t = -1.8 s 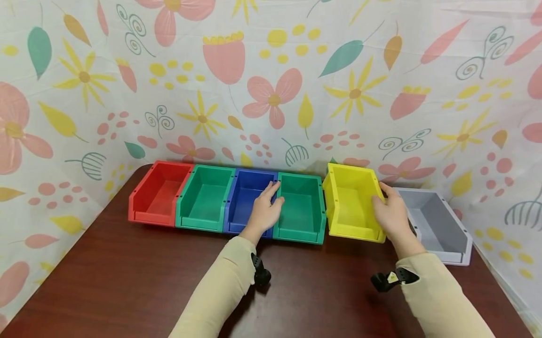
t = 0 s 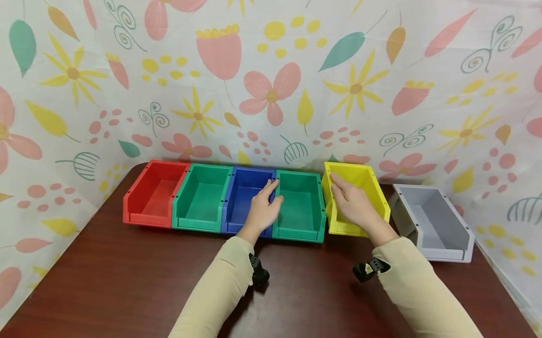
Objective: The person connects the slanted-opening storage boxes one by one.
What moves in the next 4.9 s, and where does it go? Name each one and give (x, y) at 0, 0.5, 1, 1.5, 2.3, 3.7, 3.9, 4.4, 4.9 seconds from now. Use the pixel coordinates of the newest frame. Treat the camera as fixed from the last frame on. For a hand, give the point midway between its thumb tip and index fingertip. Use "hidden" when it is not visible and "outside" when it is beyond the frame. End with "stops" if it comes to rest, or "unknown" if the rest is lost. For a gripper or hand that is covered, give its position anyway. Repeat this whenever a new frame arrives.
yellow storage box: (354, 198) (353, 199) (352, 200) (351, 202) hidden (337, 207) stops
grey storage box: (433, 222) (433, 222) (433, 222) (433, 222) (433, 222) (433, 222) (433, 222) (425, 224) (390, 208)
connected row of red, green and blue storage boxes: (225, 202) (225, 202) (225, 202) (225, 202) (225, 202) (221, 201) (217, 199) (209, 199) (210, 197)
left hand: (289, 186) (289, 186) (289, 186) (289, 186) (288, 190) (285, 189) (281, 187) (273, 187) (273, 187)

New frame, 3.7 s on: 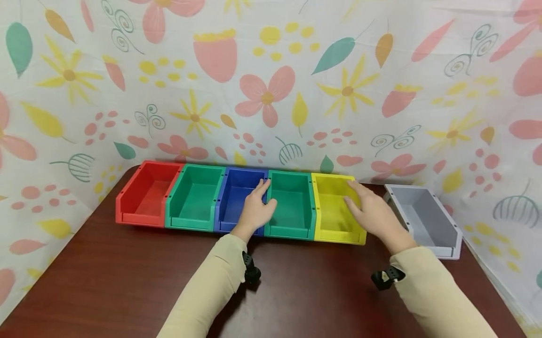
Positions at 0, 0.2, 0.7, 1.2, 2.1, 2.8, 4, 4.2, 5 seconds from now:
grey storage box: (423, 220) (423, 220) (415, 221) (382, 206) (383, 200) (381, 200) (383, 200) (383, 200) (379, 207)
connected row of red, green and blue storage boxes: (218, 201) (214, 199) (206, 199) stops
left hand: (280, 189) (276, 187) (269, 187) stops
right hand: (355, 190) (386, 191) (448, 212) (416, 202) (415, 190) (412, 191) (377, 180) (367, 182) (361, 190)

